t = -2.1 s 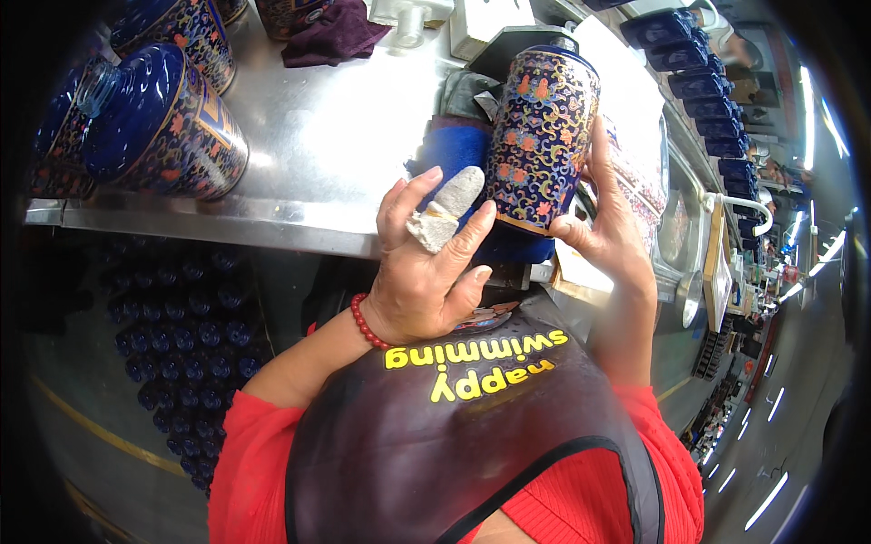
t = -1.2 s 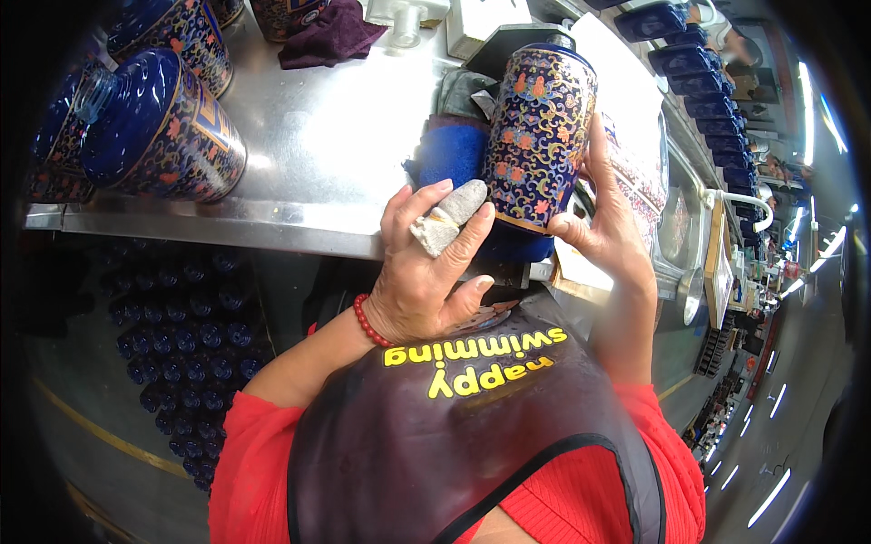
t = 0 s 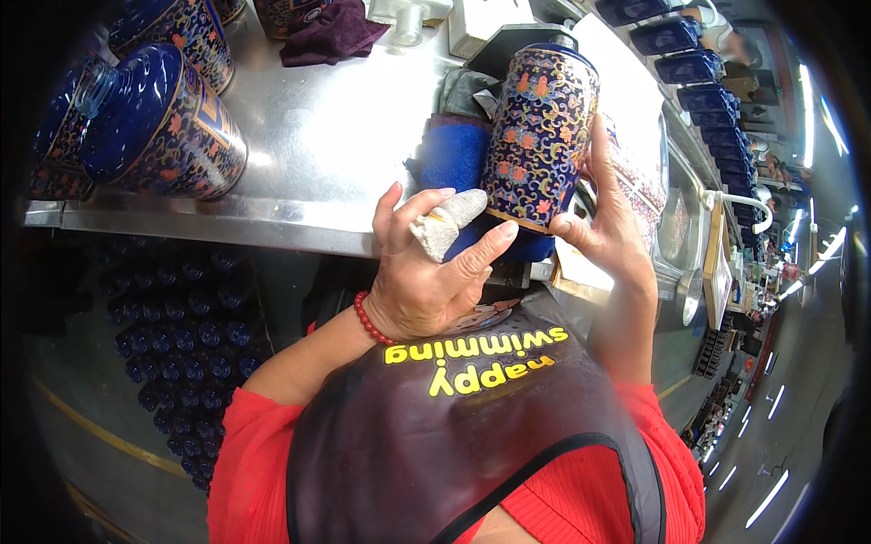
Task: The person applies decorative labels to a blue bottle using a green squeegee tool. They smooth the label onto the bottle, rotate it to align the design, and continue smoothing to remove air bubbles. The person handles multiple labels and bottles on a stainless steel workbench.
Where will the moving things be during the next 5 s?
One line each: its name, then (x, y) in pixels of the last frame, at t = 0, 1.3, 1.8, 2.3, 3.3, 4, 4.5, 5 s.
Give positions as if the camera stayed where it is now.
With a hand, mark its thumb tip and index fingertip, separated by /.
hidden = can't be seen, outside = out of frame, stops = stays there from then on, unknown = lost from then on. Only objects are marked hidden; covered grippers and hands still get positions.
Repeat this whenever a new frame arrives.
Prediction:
left hand: (479, 267)/(502, 222) (483, 266)/(522, 223) (488, 267)/(508, 212) (481, 268)/(518, 222) (530, 308)/(532, 213) (576, 238)/(555, 106) (570, 167)/(549, 69) (568, 157)/(535, 55)
right hand: (542, 231)/(592, 114) (541, 235)/(595, 115) (542, 234)/(596, 115) (542, 232)/(595, 113) (542, 237)/(591, 121) (531, 242)/(588, 128) (559, 219)/(598, 121) (557, 168)/(585, 92)

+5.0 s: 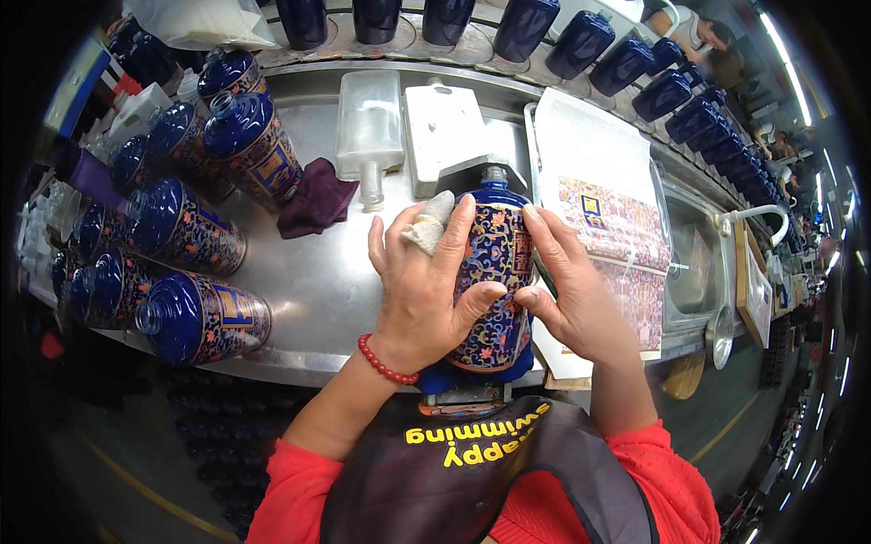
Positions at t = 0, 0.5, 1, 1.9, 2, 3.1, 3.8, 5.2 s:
left hand: (508, 296)/(467, 200) (521, 306)/(474, 204) (499, 358)/(502, 274) (483, 363)/(461, 267) (483, 364)/(454, 266) (482, 366)/(445, 264) (477, 357)/(440, 238) (481, 366)/(462, 267)
right hand: (513, 297)/(528, 212) (512, 294)/(527, 216) (518, 301)/(536, 228) (518, 357)/(530, 312) (518, 358)/(528, 316) (506, 377)/(506, 348) (515, 335)/(530, 279) (524, 306)/(540, 243)

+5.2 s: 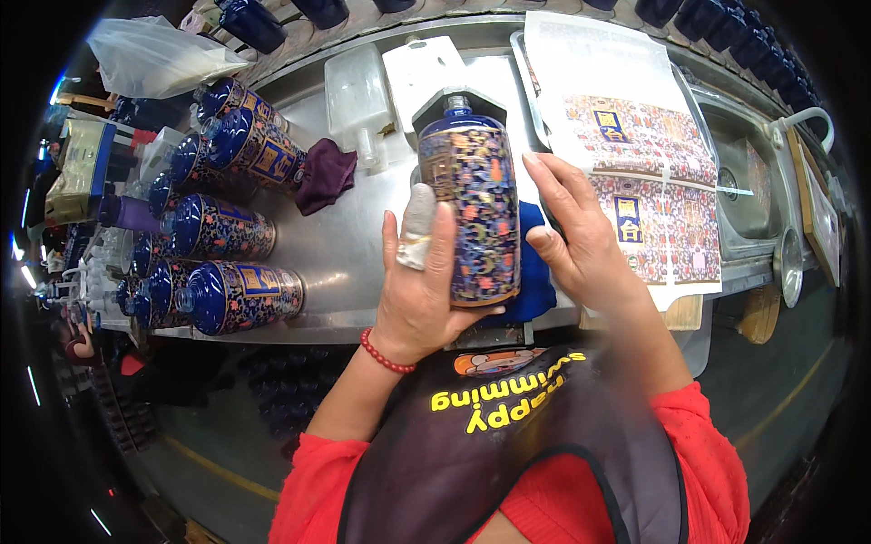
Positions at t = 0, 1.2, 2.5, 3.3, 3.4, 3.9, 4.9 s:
left hand: (498, 308)/(443, 203) (484, 324)/(482, 277) (519, 242)/(460, 132) (511, 254)/(433, 136) (514, 258)/(438, 143) (518, 239)/(448, 122) (525, 307)/(460, 187)
right hand: (523, 235)/(528, 164) (512, 293)/(513, 221) unknown

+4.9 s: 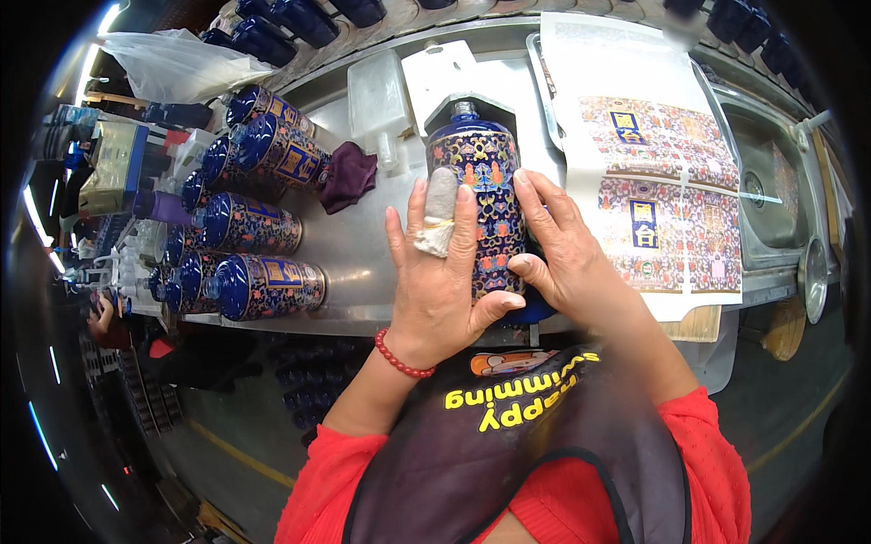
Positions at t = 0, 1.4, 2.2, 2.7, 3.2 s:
left hand: (527, 308)/(466, 189) (530, 314)/(484, 212) (527, 321)/(460, 205) (503, 309)/(452, 217) (507, 291)/(478, 211)
right hand: (507, 264)/(518, 178) (509, 286)/(507, 207) (508, 287)/(520, 198) stops

